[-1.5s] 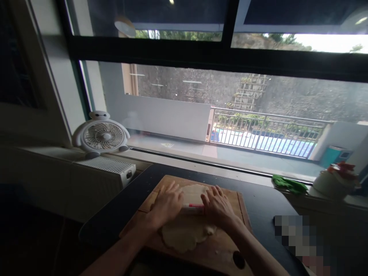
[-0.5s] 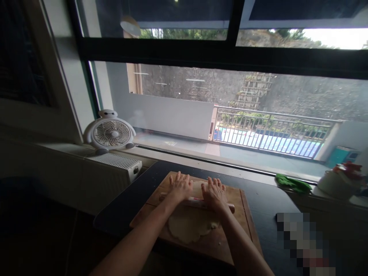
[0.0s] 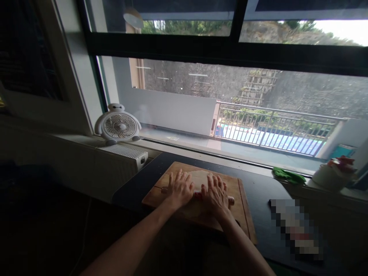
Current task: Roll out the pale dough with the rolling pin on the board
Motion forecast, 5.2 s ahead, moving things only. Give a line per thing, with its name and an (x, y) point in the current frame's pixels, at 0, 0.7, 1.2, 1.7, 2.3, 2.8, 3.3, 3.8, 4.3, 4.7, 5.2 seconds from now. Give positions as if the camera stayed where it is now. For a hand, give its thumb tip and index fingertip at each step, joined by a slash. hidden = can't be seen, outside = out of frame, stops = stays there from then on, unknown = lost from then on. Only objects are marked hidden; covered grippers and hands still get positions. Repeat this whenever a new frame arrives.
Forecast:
wooden rolling pin with red label: (197, 195) (198, 192) (197, 183) (198, 191) (199, 182) (198, 187) (199, 181) (199, 184) (199, 180) (199, 185) (200, 177)
left hand: (194, 183)/(192, 176) (193, 178)/(192, 170) (194, 163)/(193, 158) (193, 178)/(192, 172) (194, 161)/(193, 160) (195, 173)/(193, 169) (194, 164)/(193, 161) (196, 171)/(194, 167) (195, 164)/(193, 161) (194, 174)/(193, 169) (196, 162)/(193, 158)
right hand: (205, 186)/(209, 176) (205, 180)/(210, 172) (206, 166)/(210, 161) (207, 181)/(210, 174) (208, 165)/(210, 162) (208, 174)/(210, 170) (208, 166)/(211, 162) (209, 172)/(211, 168) (208, 166)/(211, 163) (209, 176)/(210, 174) (209, 163)/(212, 161)

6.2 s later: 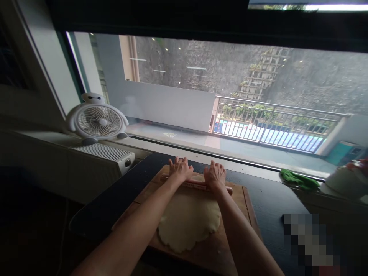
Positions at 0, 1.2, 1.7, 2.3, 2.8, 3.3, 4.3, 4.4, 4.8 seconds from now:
left hand: (192, 166)/(188, 161) (190, 175)/(187, 168) (190, 172)/(187, 166) (189, 179)/(186, 174) (192, 166)/(188, 162) (190, 179)/(187, 175) (191, 170)/(188, 170) (191, 174)/(190, 172) (196, 163)/(192, 161)
right hand: (208, 167)/(211, 163) (208, 176)/(211, 172) (207, 173)/(211, 170) (208, 181)/(210, 178) (208, 168)/(210, 168) (208, 180)/(209, 181) (205, 177)/(207, 178) (205, 180)/(207, 181) (207, 165)/(208, 169)

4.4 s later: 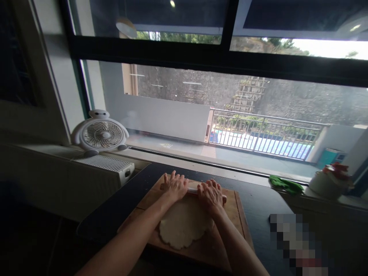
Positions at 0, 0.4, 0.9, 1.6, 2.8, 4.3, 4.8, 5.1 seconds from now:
wooden rolling pin with red label: (193, 192) (195, 186) (194, 191) (196, 185) (194, 189) (184, 214) (181, 219) (182, 216)
left hand: (188, 181)/(187, 180) (193, 171)/(190, 170) (191, 180)/(188, 181) (194, 169)/(190, 168) (189, 174)/(184, 172) (180, 195)/(179, 188) (173, 205)/(173, 197) (176, 198)/(176, 190)
right hand: (201, 186)/(203, 187) (203, 173)/(204, 177) (202, 182)/(204, 186) (204, 171)/(206, 173) (199, 184)/(201, 184) (194, 205)/(199, 195) (189, 216)/(195, 207) (191, 207)/(196, 203)

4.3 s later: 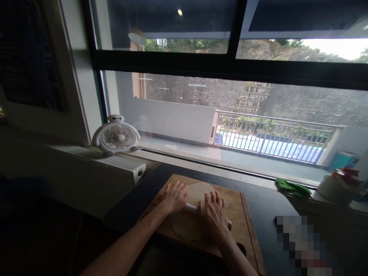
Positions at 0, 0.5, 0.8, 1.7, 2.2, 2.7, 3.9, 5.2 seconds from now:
wooden rolling pin with red label: (193, 210) (190, 213) (191, 211) (190, 216) (189, 221) (190, 220) (188, 231) (194, 203)
left hand: (189, 193)/(188, 186) (183, 201)/(183, 195) (186, 195)/(185, 188) (185, 199)/(183, 189) (182, 205)/(183, 196) (185, 205)/(184, 195) (181, 217)/(180, 202) (190, 181)/(189, 177)
right hand: (202, 201)/(206, 194) (198, 210)/(203, 204) (200, 203)/(204, 200) (196, 208)/(201, 198) (193, 226)/(196, 210) (193, 223)/(198, 208) (194, 252)/(195, 226) (202, 190)/(205, 185)

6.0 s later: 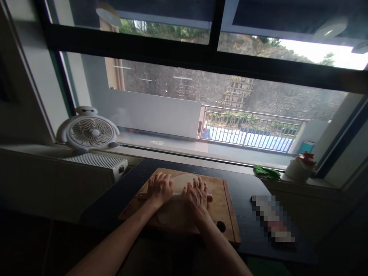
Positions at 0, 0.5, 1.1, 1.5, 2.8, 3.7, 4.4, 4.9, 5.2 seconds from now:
wooden rolling pin with red label: (175, 198) (179, 189) (177, 192) (179, 188) (180, 191) (179, 190) (181, 184) (179, 190) (182, 182)
left hand: (172, 181)/(172, 178) (175, 170)/(175, 166) (175, 177)/(174, 175) (175, 171)/(173, 170) (175, 179)/(174, 177) (176, 178)/(174, 180) (178, 169)/(176, 169) (177, 182)/(177, 177) (180, 169)/(178, 170)
right hand: (187, 188)/(188, 185) (188, 176)/(190, 177) (187, 182)/(188, 183) (188, 176)/(190, 178) (188, 184)/(189, 186) (187, 181)/(189, 184) (190, 171)/(192, 173) (189, 181)/(190, 183) (192, 169)/(193, 172)

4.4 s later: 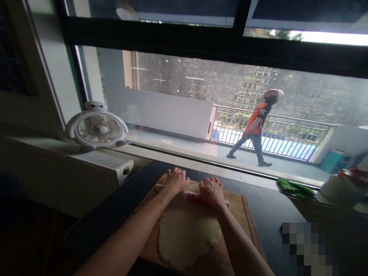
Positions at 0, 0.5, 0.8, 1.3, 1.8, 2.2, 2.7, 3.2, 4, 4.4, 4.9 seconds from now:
wooden rolling pin with red label: (191, 197) (189, 208) (192, 195) (190, 202) (195, 191) (193, 198) (195, 190) (194, 187) (182, 170) (189, 162) (220, 150)
pale dough sheet: (189, 225) (189, 225) (189, 225) (189, 225) (189, 225) (189, 225) (189, 225) (189, 225) (192, 220) (193, 219) (204, 208)
left hand: (188, 177)/(186, 177) (187, 197)/(187, 189) (191, 179)/(188, 178) (188, 189)/(186, 190) (191, 175)/(188, 175) (189, 183)/(186, 186) (191, 176)/(189, 177) (170, 163)/(173, 164) (181, 195)/(179, 193) (179, 199)/(178, 205) (187, 180)/(188, 189)
right hand: (202, 182)/(204, 184) (203, 198)/(202, 199) (206, 181)/(206, 183) (205, 194)/(205, 194) (206, 177)/(207, 179) (205, 188)/(206, 191) (207, 175)/(208, 177) (208, 196)/(209, 195) (200, 191)/(197, 186) (209, 188)/(212, 183) (226, 179)/(229, 177)

